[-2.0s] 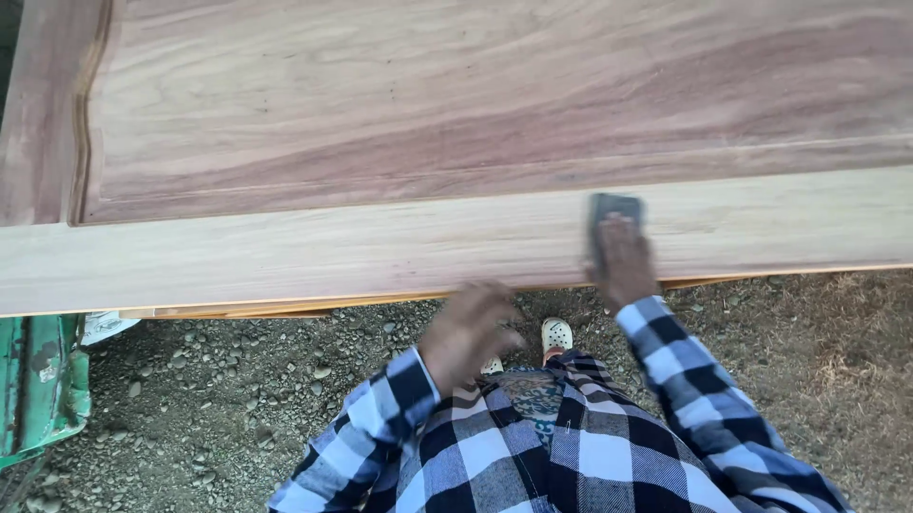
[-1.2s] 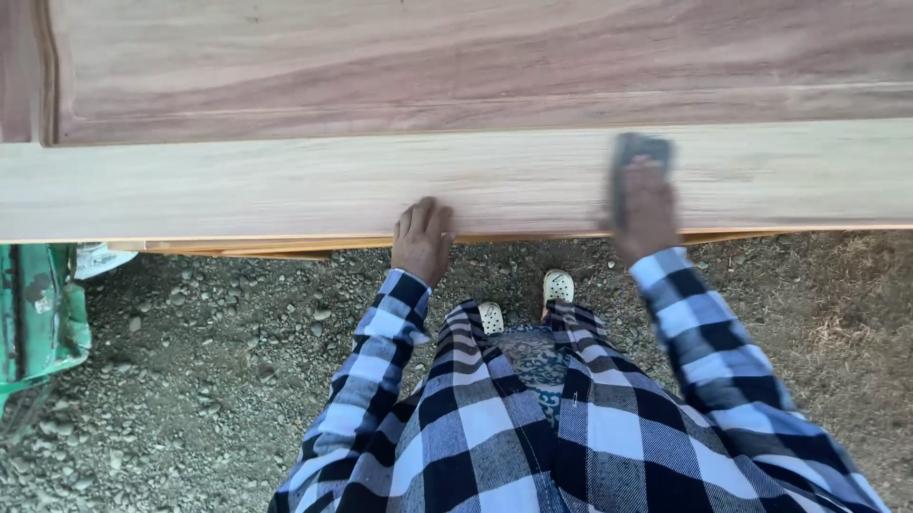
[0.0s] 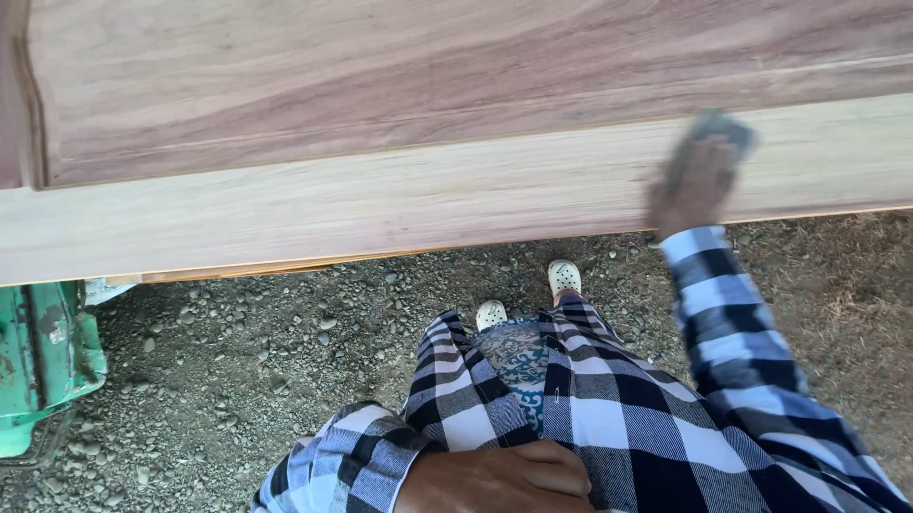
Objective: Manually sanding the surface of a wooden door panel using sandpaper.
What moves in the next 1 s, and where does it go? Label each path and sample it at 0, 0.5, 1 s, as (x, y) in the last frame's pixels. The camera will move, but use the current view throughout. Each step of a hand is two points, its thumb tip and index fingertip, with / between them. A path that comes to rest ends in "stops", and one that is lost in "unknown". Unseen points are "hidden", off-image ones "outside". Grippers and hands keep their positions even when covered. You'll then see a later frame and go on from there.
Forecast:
dark gray sandpaper pad: (709, 151) (823, 160) (731, 160)
left hand: outside (678, 492)/(684, 498) (846, 440)/(861, 454)
right hand: (662, 176)/(716, 143) (762, 195)/(809, 148) (695, 197)/(723, 151)

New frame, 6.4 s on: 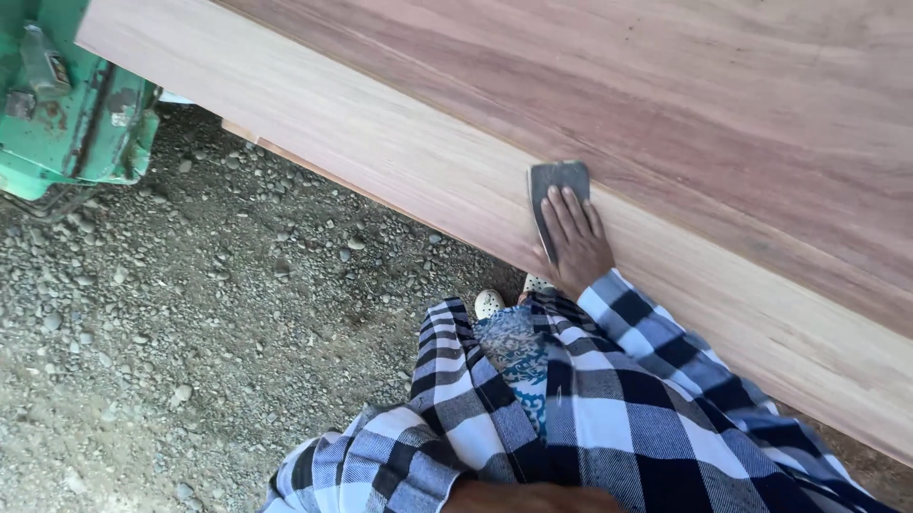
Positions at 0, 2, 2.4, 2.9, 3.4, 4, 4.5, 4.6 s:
dark gray sandpaper pad: (561, 205) (551, 224) (550, 226) (548, 229) (593, 251) (464, 194) (702, 276) (682, 256)
left hand: outside (394, 457)/(441, 460) (368, 446)/(406, 467) (346, 468)/(407, 448) (319, 466)/(352, 454) (262, 460)/(305, 440) (249, 447)/(282, 442) (246, 442)/(280, 437)
right hand: (532, 247)/(548, 199) (523, 256)/(550, 222) (521, 261)/(545, 224) (520, 264)/(541, 227) (570, 279)/(599, 244) (453, 229)/(480, 189) (657, 271)/(708, 264) (638, 257)/(688, 248)

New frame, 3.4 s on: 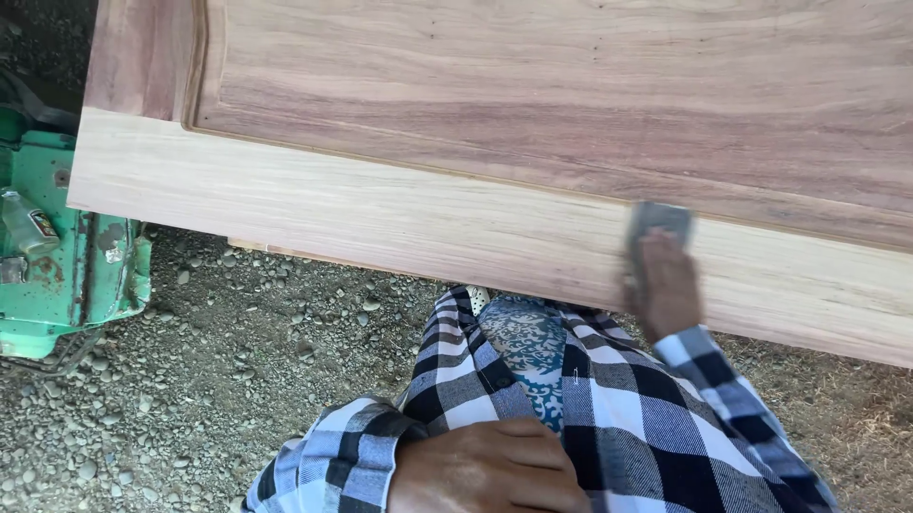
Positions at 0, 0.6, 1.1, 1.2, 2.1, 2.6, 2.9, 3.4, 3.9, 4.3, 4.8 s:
dark gray sandpaper pad: (658, 245) (513, 226) (767, 242) (741, 228) (553, 226) (516, 231) (483, 238) stops
left hand: outside outside outside outside outside outside/(518, 504) (502, 509)/(507, 483) (492, 495)/(506, 470) (466, 406)/(464, 393) (503, 427)/(490, 406) (526, 438)/(511, 414)
right hand: (633, 276)/(652, 235) (506, 260)/(522, 215) (713, 245)/(763, 226) (690, 236)/(739, 216) (533, 263)/(548, 218) (495, 277)/(509, 224) (562, 366)/(539, 329) (583, 512)/(544, 511) (548, 434)/(552, 438) (594, 434)/(575, 428) (562, 407)/(550, 395)

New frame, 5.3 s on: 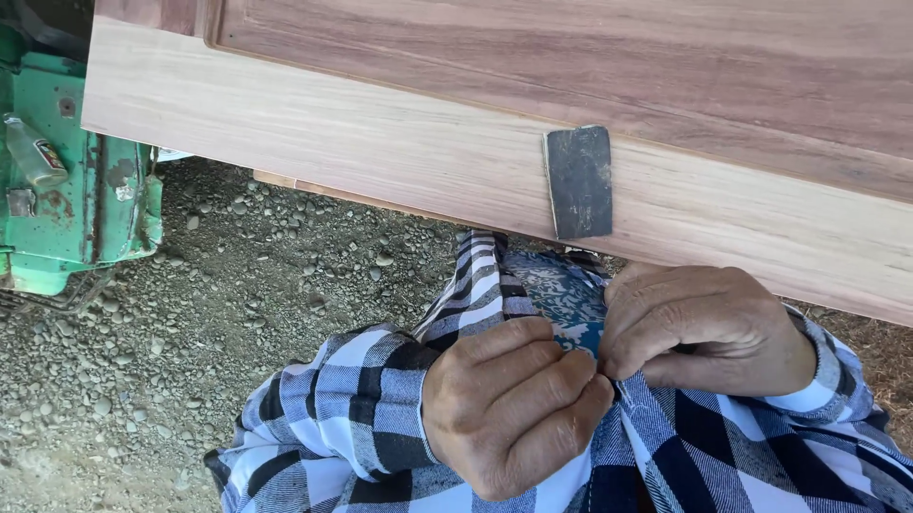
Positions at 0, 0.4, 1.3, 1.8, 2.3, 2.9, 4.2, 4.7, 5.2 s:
dark gray sandpaper pad: (579, 182) (579, 182) (579, 182) (579, 182) (579, 182) (610, 151) hidden (824, 180) outside
left hand: (617, 394)/(609, 377) (607, 428)/(616, 395) (630, 437)/(648, 411) (613, 424)/(610, 397) (501, 166)/(499, 159) (568, 387)/(606, 377) (459, 128)/(418, 91) (479, 116)/(435, 78) (763, 326)/(803, 283)
right hand: (630, 388)/(623, 369) (631, 405)/(629, 379) (641, 412)/(629, 397) (630, 421)/(651, 401) (660, 196)/(663, 172) (556, 183)/(578, 135) (873, 192)/outside (718, 209)/(758, 158) outside

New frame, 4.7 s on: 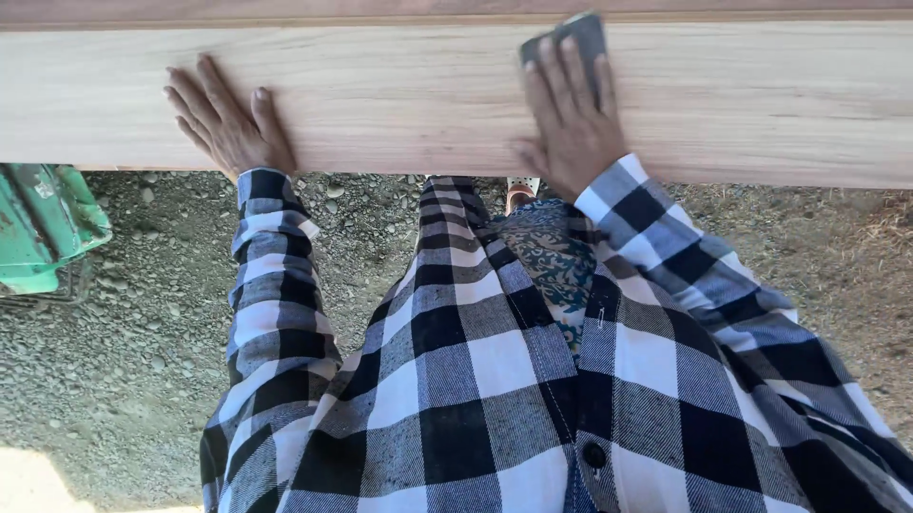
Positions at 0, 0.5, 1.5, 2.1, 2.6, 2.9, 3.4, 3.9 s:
dark gray sandpaper pad: (568, 71) (885, 34) hidden (537, 51) (786, 78) (413, 85) (355, 101) (204, 101)
left hand: (260, 87)/(199, 59) (499, 273)/(532, 213) (388, 61)/(346, 17) (394, 40)/outside (355, 93)/(312, 48) (360, 95)/(318, 39) (434, 142)/(397, 77) (321, 92)/(237, 72)
right hand: (544, 124)/(572, 49) (848, 54)/(857, 23) (854, 46)/(870, 5) (513, 128)/(531, 50) (711, 80)/(796, 41) (425, 119)/(448, 61) (790, 60)/(877, 24) (844, 79)/outside

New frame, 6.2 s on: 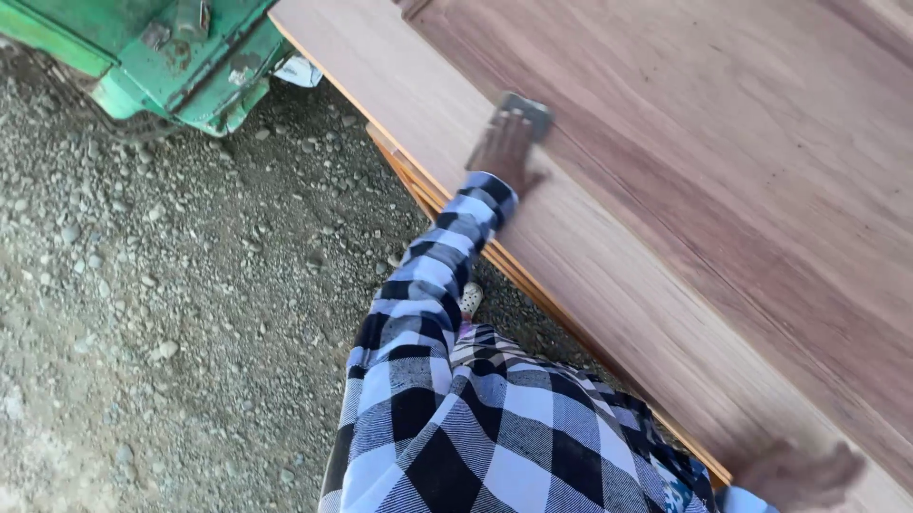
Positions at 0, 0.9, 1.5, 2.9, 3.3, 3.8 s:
dark gray sandpaper pad: (516, 128) (496, 148) (530, 204) (543, 183) (389, 51) (330, 40)
left hand: (556, 181)/(535, 121) (472, 142)/(468, 126) (516, 238)/(537, 217) (512, 199)/(541, 183) (393, 105)/(414, 70) (351, 99)/(358, 78)

